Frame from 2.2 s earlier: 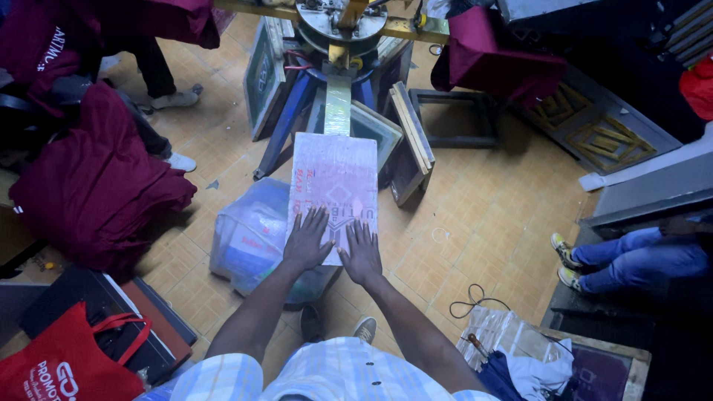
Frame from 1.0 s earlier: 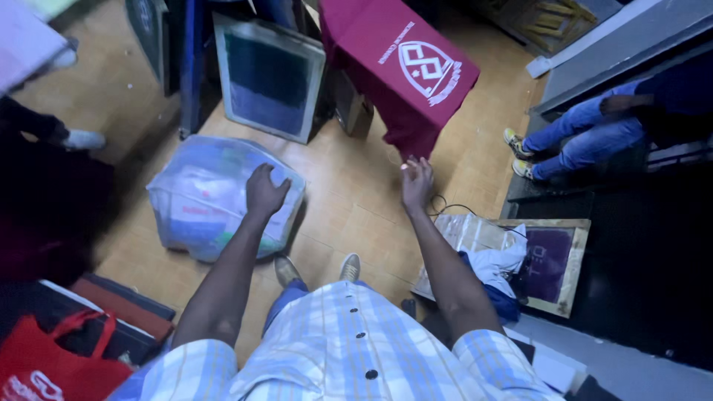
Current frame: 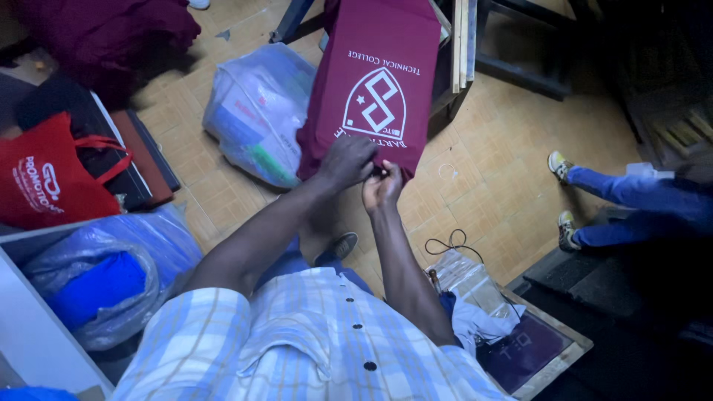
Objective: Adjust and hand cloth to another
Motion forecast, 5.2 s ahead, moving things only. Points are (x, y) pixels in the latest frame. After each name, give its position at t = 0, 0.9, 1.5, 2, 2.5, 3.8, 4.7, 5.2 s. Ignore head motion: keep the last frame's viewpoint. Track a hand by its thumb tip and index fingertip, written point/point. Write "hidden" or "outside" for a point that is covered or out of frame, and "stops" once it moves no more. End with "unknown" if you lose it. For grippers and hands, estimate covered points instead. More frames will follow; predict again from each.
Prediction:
maroon printed T-shirt: (377, 87) (381, 31) (382, 59) (381, 90) (389, 64) (473, 178) (526, 195) (545, 201)
left hand: (371, 163)/(375, 150) (392, 181)/(386, 175) (345, 86)/(333, 106) (312, 148)/(306, 170) (330, 83)/(347, 103) (476, 111)/(462, 116) (570, 123)/(565, 123) (566, 135)/(562, 132)
right hand: (390, 155)/(391, 157) (370, 167)/(367, 161) (427, 154)/(407, 157) (428, 196)/(425, 202) (434, 107)/(398, 114) (557, 205)/(555, 204) (616, 257)/(613, 255) (617, 250)/(624, 248)

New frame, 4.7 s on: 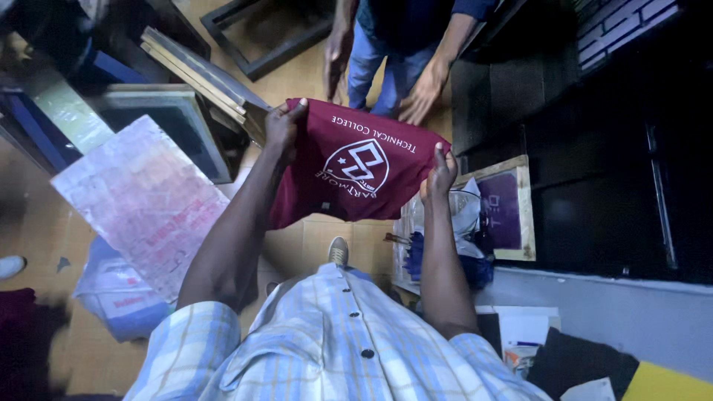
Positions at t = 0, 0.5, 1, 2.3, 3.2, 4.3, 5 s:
maroon printed T-shirt: (354, 162) (377, 144) (473, 99) hidden hidden hidden hidden
maroon printed T-shirt: hidden outside outside outside outside outside (227, 148)
pink-stained white printing platen: (145, 206) (145, 206) (145, 206) (157, 224) (155, 225) outside hidden
left hand: (310, 102)/(308, 106) (325, 103)/(322, 104) (270, 152)/(267, 153) (222, 264)/(195, 247) (219, 265)/(187, 259) (184, 276)/(169, 269) (245, 245)/(227, 235)
right hand: (438, 141)/(437, 140) (443, 128)/(445, 121) (384, 160)/(378, 159) (241, 271)/(226, 236) (254, 273)/(235, 244) (234, 252)/(228, 237) (294, 193)/(299, 173)

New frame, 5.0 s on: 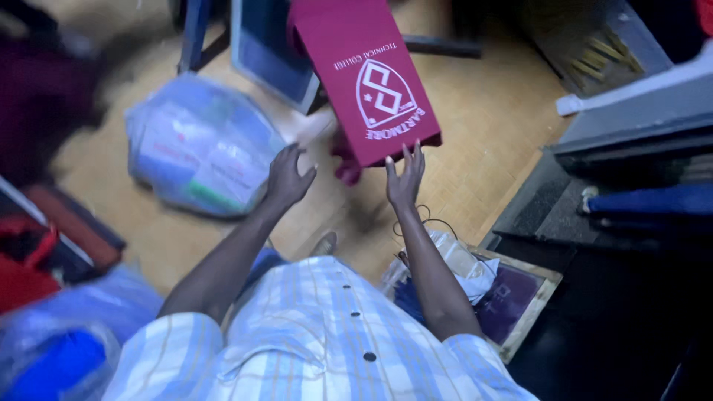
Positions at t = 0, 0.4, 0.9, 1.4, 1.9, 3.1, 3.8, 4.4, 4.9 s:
maroon printed T-shirt: (365, 80) (278, 107) (256, 109) (253, 106) (258, 102) (254, 101) (253, 100) (259, 102) (261, 96)
left hand: (316, 169)/(307, 150) (285, 165)/(258, 136) (252, 144)/(194, 119) (264, 134)/(250, 103) (270, 151)/(267, 126) (247, 114)/(238, 107) (269, 123)/(256, 94) (270, 104)/(261, 79) (259, 96)/(243, 67)
right hand: (387, 158)/(403, 144) (306, 169)/(315, 136) (268, 142)/(302, 112) (266, 136)/(279, 109) (269, 148)/(273, 124) (283, 108)/(291, 103) (264, 121)/(269, 95) (267, 104)/(269, 82) (273, 93)/(284, 70)

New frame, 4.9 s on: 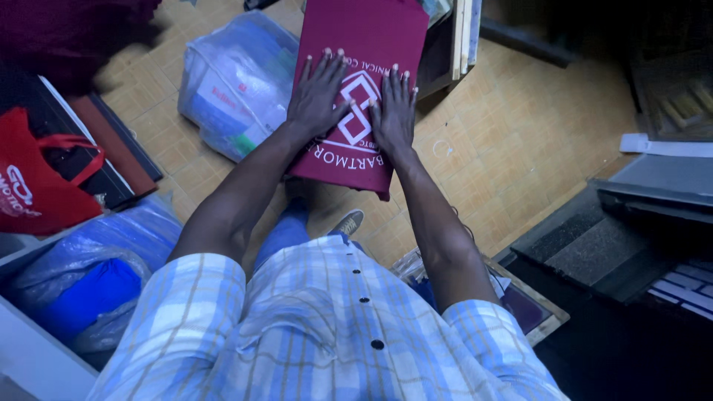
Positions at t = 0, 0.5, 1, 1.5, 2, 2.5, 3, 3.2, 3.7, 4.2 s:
maroon printed T-shirt: (356, 95) (355, 101) (356, 102) (354, 107) (344, 119) (347, 129) (353, 140) (355, 144) (348, 129) (348, 90)
left hand: (358, 98)/(347, 58) (337, 118)/(315, 77) (299, 100)/(292, 102) (282, 154)/(288, 143) (238, 139)/(235, 139) (239, 145)/(236, 130) (269, 139)/(272, 130) (262, 142)/(269, 132) (207, 123)/(199, 120) (280, 79)/(281, 89)
right hand: (371, 97)/(387, 70) (361, 125)/(390, 96) (418, 133)/(393, 127) (406, 167)/(395, 163) (425, 168)/(428, 167) (455, 186)/(457, 165) (442, 188)/(437, 172) (431, 186)/(443, 165) (464, 177)/(470, 171) (420, 129)/(407, 131)

